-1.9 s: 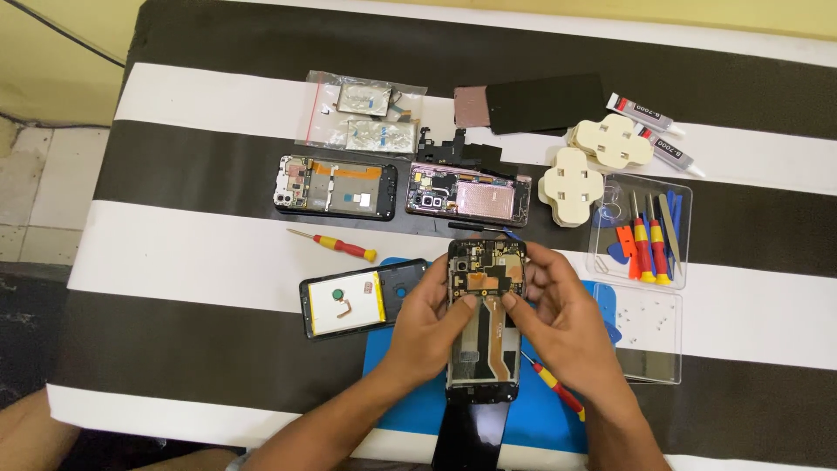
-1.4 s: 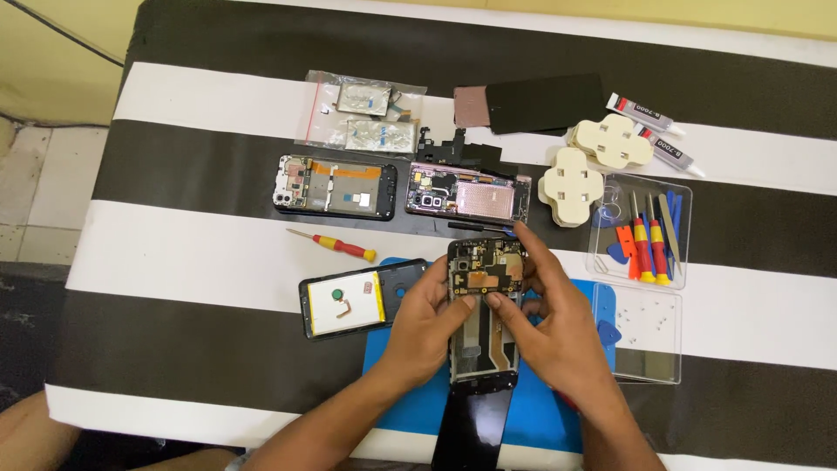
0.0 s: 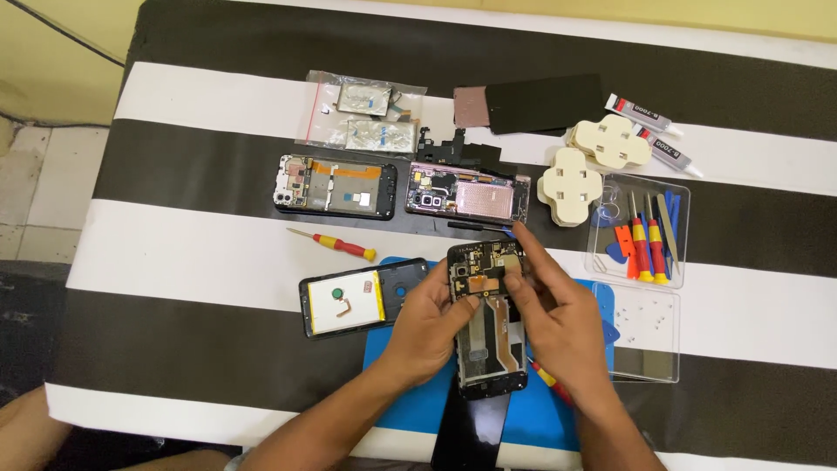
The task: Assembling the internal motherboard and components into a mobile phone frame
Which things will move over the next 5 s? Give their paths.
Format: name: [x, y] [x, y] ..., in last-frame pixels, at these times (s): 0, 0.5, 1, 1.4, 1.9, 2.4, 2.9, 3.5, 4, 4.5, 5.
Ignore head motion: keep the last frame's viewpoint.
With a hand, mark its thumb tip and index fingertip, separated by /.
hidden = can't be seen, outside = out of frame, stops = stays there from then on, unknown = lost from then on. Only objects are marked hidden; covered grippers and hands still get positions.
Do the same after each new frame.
black phone frame with copper flex cable: [489, 321] [476, 322] [476, 325] [476, 324] [475, 323] [489, 328] [502, 337] [487, 332] [490, 342] [472, 335] [464, 332]
left hand: [479, 295]/[484, 261] [478, 285]/[477, 267] [481, 289]/[480, 271] [482, 292]/[480, 271] [472, 295]/[469, 246] [469, 318]/[493, 259] [484, 318]/[499, 271] [468, 309]/[483, 260] [476, 308]/[482, 283] [470, 310]/[474, 293] [469, 307]/[471, 307]
right hand: [511, 279]/[520, 227] [503, 282]/[508, 236] [510, 289]/[509, 256] [508, 289]/[503, 257] [496, 293]/[517, 222] [502, 288]/[494, 247] [508, 287]/[495, 247] [503, 290]/[500, 246] [501, 296]/[503, 239] [493, 300]/[483, 243] [484, 295]/[479, 242]

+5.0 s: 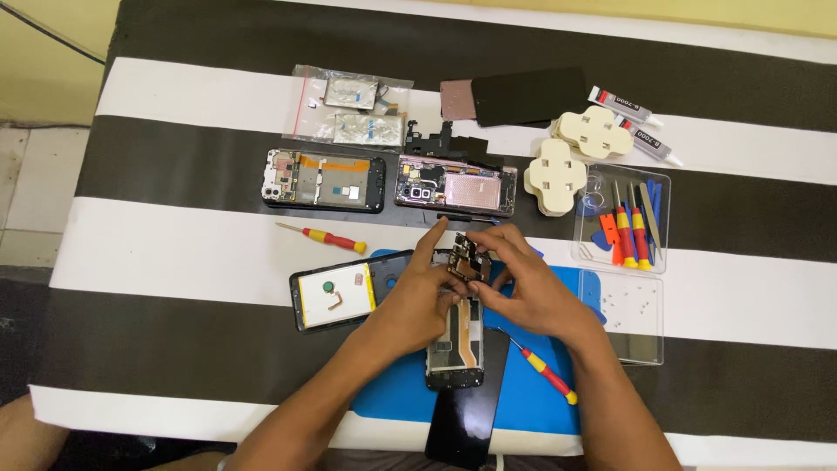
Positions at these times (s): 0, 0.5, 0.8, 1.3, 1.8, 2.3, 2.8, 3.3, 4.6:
black phone frame with copper flex cable: [455, 322] [455, 330] [455, 333] [455, 334] [453, 337] [452, 338] [450, 332] [457, 340] [456, 342]
phone motherboard: [467, 262] [463, 266] [460, 268] [445, 283] [438, 292] [438, 294] [446, 288] [458, 293] [457, 296]
left hand: [460, 297]/[461, 296] [450, 321]/[451, 303] [452, 324]/[446, 295] [472, 356]/[454, 313] [465, 364]/[451, 319] [452, 359]/[448, 319] [447, 354]/[449, 313] [452, 361]/[459, 322] [453, 360]/[459, 323]
right hand: [474, 284]/[468, 232] [465, 293]/[459, 243] [463, 294]/[457, 246] [455, 308]/[441, 258] [450, 307]/[430, 267] [457, 309]/[433, 268] [472, 310]/[459, 254] [474, 313]/[465, 271] [488, 299]/[469, 296]

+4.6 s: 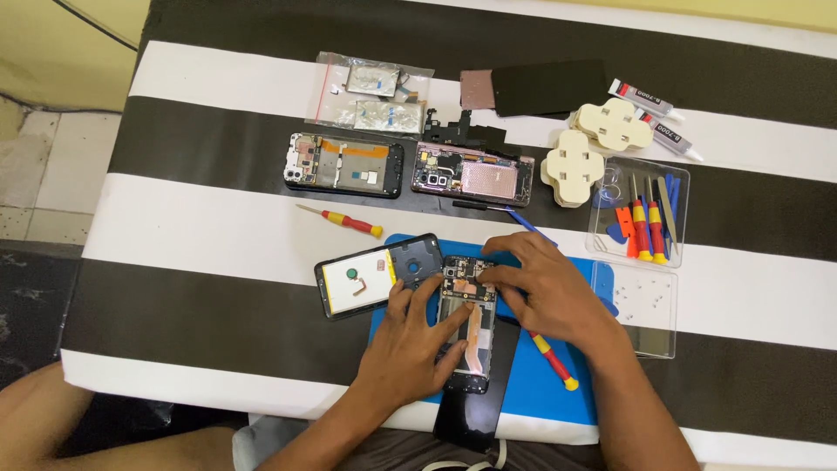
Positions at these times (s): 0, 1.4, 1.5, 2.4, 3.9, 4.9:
left hand: [462, 343]/[469, 307] [463, 340]/[466, 307] [463, 341]/[466, 307] [464, 342]/[468, 306] [466, 346]/[470, 306] [445, 292]/[452, 284]
right hand: [499, 283]/[481, 280] [486, 278]/[455, 255] [488, 281]/[452, 257] [476, 273]/[447, 260] [476, 306]/[464, 261] [490, 318]/[474, 263]

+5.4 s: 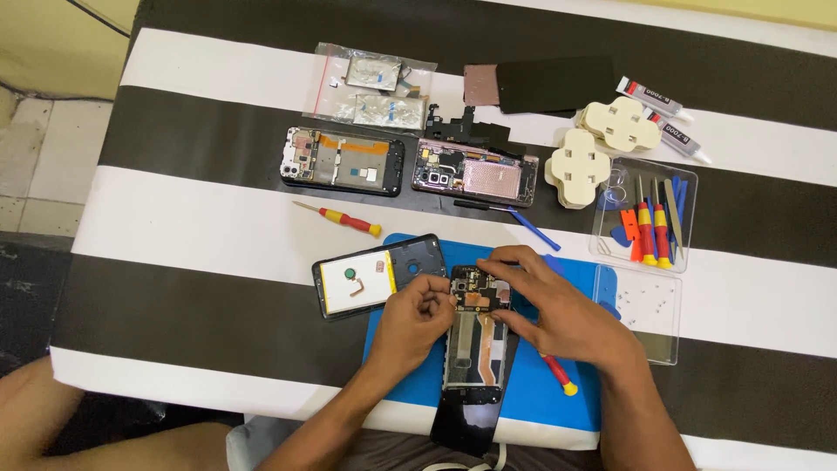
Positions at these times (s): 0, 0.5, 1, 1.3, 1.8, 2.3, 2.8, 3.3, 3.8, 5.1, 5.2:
black phone frame with copper flex cable: [476, 335] [477, 336] [488, 306] [499, 306] [501, 306] [503, 307] [505, 307] [518, 312] [521, 311] [501, 338] [502, 338]
phone motherboard: [480, 290] [477, 294] [462, 264] [471, 264] [472, 264] [477, 267] [481, 269] [495, 273] [498, 274] [487, 287] [486, 287]
left hand: [448, 297]/[452, 294] [447, 303]/[449, 299] [437, 287]/[433, 286] [448, 291]/[446, 284] [450, 295]/[447, 276] [461, 296]/[453, 285] [463, 296]/[453, 291] [484, 300]/[471, 296] [489, 302]/[473, 300] [459, 300]/[456, 287] [458, 301]/[456, 289]
right hand: [499, 318]/[477, 264] [495, 314]/[472, 261] [510, 290]/[493, 248] [521, 287]/[503, 248] [519, 285]/[507, 250] [507, 283]/[499, 264] [509, 280]/[501, 266] [510, 278]/[501, 267] [510, 278]/[503, 266] [527, 304]/[516, 256] [528, 305]/[517, 256]

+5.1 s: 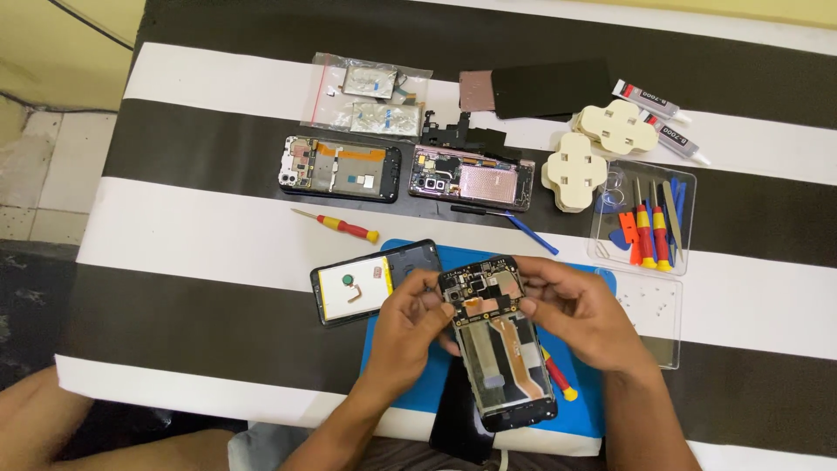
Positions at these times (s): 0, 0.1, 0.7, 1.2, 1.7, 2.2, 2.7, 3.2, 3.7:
phone motherboard: [483, 292] [482, 292] [484, 294] [483, 301] [487, 295] [486, 298] [484, 303] [486, 310] [476, 302]
left hand: [454, 305]/[452, 292] [454, 305]/[452, 294] [453, 311]/[454, 301] [453, 317]/[447, 317] [454, 315]/[451, 309] [456, 319]/[449, 314] [452, 327]/[442, 320] [460, 334]/[448, 320] [458, 317]/[445, 309]
right hand: [523, 308]/[511, 260] [524, 309]/[513, 260] [524, 308]/[512, 266] [516, 303]/[502, 287] [522, 296]/[509, 284] [521, 298]/[508, 280] [516, 301]/[506, 299] [517, 302]/[507, 301] [509, 299]/[495, 296]

